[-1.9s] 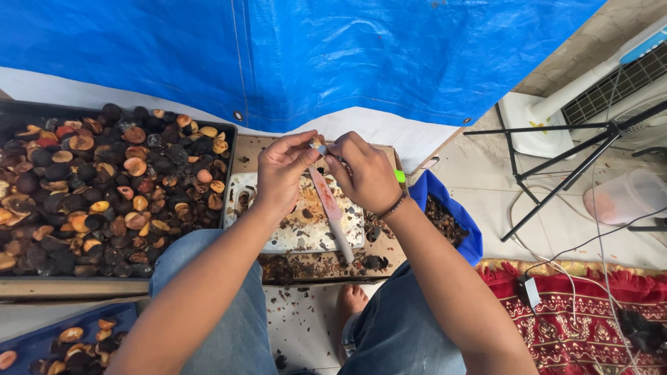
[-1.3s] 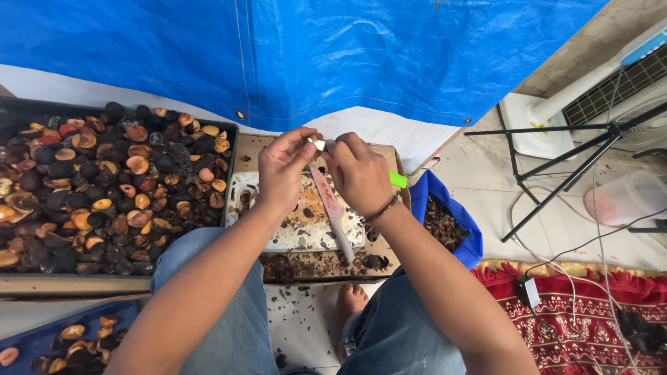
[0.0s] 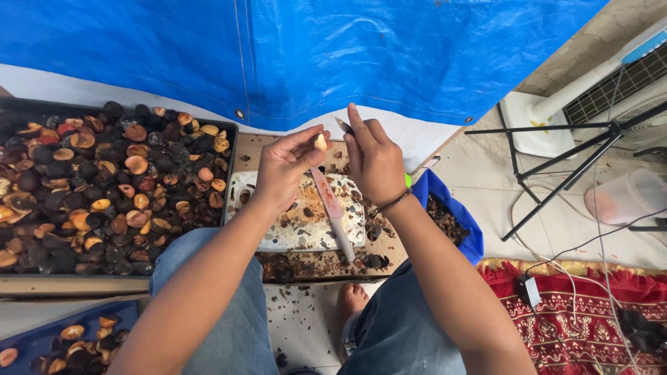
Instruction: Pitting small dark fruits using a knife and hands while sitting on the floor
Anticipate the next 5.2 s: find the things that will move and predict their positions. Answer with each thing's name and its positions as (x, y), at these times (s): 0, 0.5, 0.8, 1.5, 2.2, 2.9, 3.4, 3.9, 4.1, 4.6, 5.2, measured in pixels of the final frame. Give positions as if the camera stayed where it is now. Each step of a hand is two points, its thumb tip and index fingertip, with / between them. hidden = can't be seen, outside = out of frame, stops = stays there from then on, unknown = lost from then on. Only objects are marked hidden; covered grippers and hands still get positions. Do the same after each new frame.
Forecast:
small green-handled knife: (373, 152) (364, 155) (362, 157) (367, 167) (370, 169) (368, 166) (367, 163) stops
left hand: (326, 153)/(320, 126) (329, 155)/(318, 128) (333, 160)/(322, 132) (319, 157)/(320, 148) (322, 153)/(324, 142) (325, 157)/(320, 138) (324, 155)/(319, 134) stops
right hand: (349, 135)/(346, 108) (335, 151)/(337, 139) (334, 152)/(331, 139) (316, 161)/(315, 143) (324, 158)/(330, 140) (326, 158)/(323, 137) (342, 161)/(340, 150) (331, 162)/(331, 152) stops

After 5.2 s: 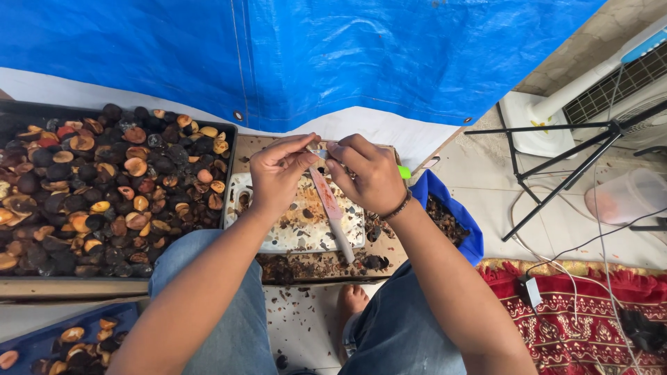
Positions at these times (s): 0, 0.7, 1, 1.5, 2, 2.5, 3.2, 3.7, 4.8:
small pale brown fruit piece: (313, 146) (315, 147) (315, 148) (314, 148) (314, 148) (314, 149) (318, 149) (326, 152) (317, 141)
left hand: (319, 154)/(312, 136) (322, 157)/(316, 139) (321, 155)/(317, 139) (322, 157)/(315, 139) (320, 157)/(313, 138) (319, 157)/(314, 139) (320, 158)/(318, 140) (327, 161)/(325, 142) (316, 148)/(316, 130)
right hand: (329, 161)/(329, 156) (330, 161)/(332, 158) (331, 158)/(330, 154) (330, 161)/(331, 158) (330, 163)/(330, 160) (329, 162)/(328, 160) (328, 157)/(327, 152) (328, 157)/(327, 141) (337, 144)/(333, 145)

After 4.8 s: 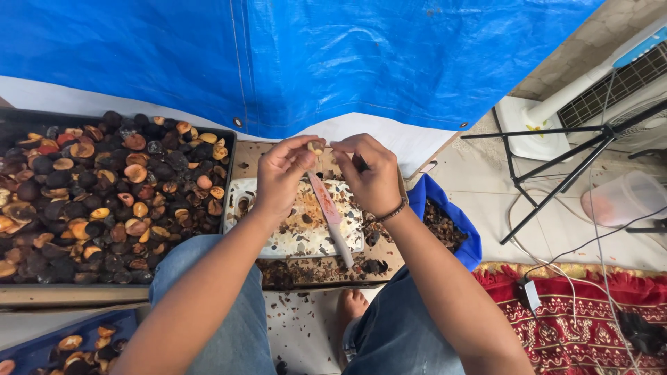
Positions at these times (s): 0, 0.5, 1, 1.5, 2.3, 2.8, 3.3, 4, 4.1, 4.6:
right hand: (335, 150)/(332, 151) (324, 156)/(321, 143) (343, 163)/(341, 151) (322, 167)/(325, 152) (328, 167)/(329, 154) (325, 165)/(326, 152) (325, 163)/(326, 150) (326, 164)/(325, 152) (326, 164)/(325, 151) (328, 160)/(327, 146)

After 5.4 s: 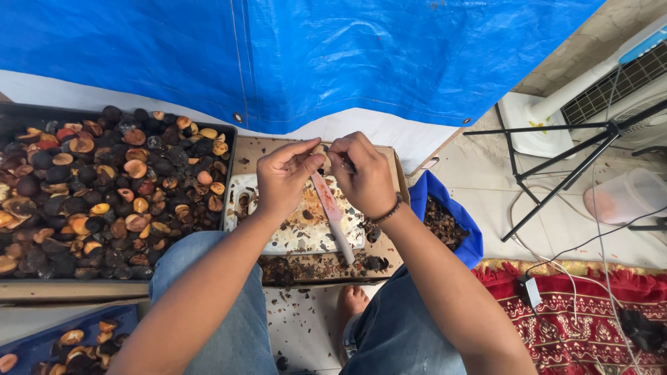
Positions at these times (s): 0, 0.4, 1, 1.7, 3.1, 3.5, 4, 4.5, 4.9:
small pale brown fruit piece: (319, 151) (322, 152) (325, 154) (312, 149) (308, 148) (306, 148) (302, 149) (313, 150) (316, 151)
small green-handled knife: (356, 169) (354, 165) (372, 157) (363, 163) (360, 163) stops
left hand: (323, 158)/(317, 139) (329, 163)/(325, 143) (334, 168)/(327, 142) (323, 159)/(312, 136) (317, 155)/(304, 141) (318, 155)/(304, 143) (316, 155)/(301, 145) (321, 157)/(310, 140) (323, 159)/(314, 141)
right hand: (331, 152)/(332, 154) (333, 155)/(336, 156) (361, 139)/(340, 137) (331, 165)/(335, 155) (327, 158)/(328, 150) (327, 159)/(327, 149) (324, 158)/(326, 147) (326, 157)/(327, 143) (327, 151)/(325, 150)

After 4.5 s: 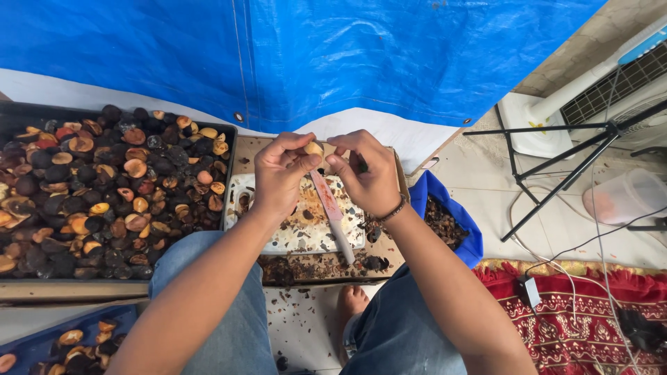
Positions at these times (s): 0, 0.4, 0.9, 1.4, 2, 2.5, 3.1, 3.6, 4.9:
right hand: (327, 156)/(327, 142) (328, 151)/(325, 149) (338, 148)/(338, 151) (350, 139)/(334, 136) (329, 157)/(329, 146) (327, 161)/(322, 144) (328, 164)/(325, 150) (329, 162)/(325, 149) (326, 156)/(325, 142)

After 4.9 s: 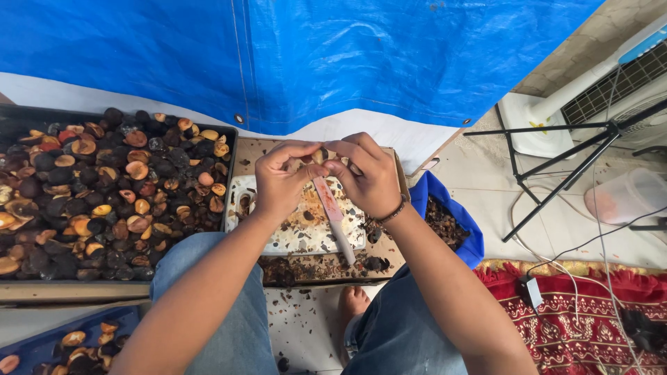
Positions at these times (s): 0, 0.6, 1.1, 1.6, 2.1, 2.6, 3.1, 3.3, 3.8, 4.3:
small green-handled knife: (361, 169) (360, 166) (367, 164) (363, 164) (366, 161) (367, 161) (364, 165) (362, 172) (361, 166) (367, 154)
left hand: (330, 168)/(319, 147) (338, 171)/(332, 154) (332, 167)/(321, 144) (326, 163)/(315, 139) (326, 163)/(314, 141) (326, 161)/(316, 142) (327, 163)/(317, 143) (332, 169)/(323, 146) (336, 172)/(326, 146) (331, 165)/(325, 141)
right hand: (326, 158)/(325, 144) (340, 150)/(337, 151) (339, 151)/(338, 151) (336, 164)/(338, 156) (333, 164)/(338, 156) (331, 162)/(337, 153) (330, 166)/(335, 144) (328, 160)/(325, 150) (339, 151)/(340, 155) (348, 144)/(344, 131)

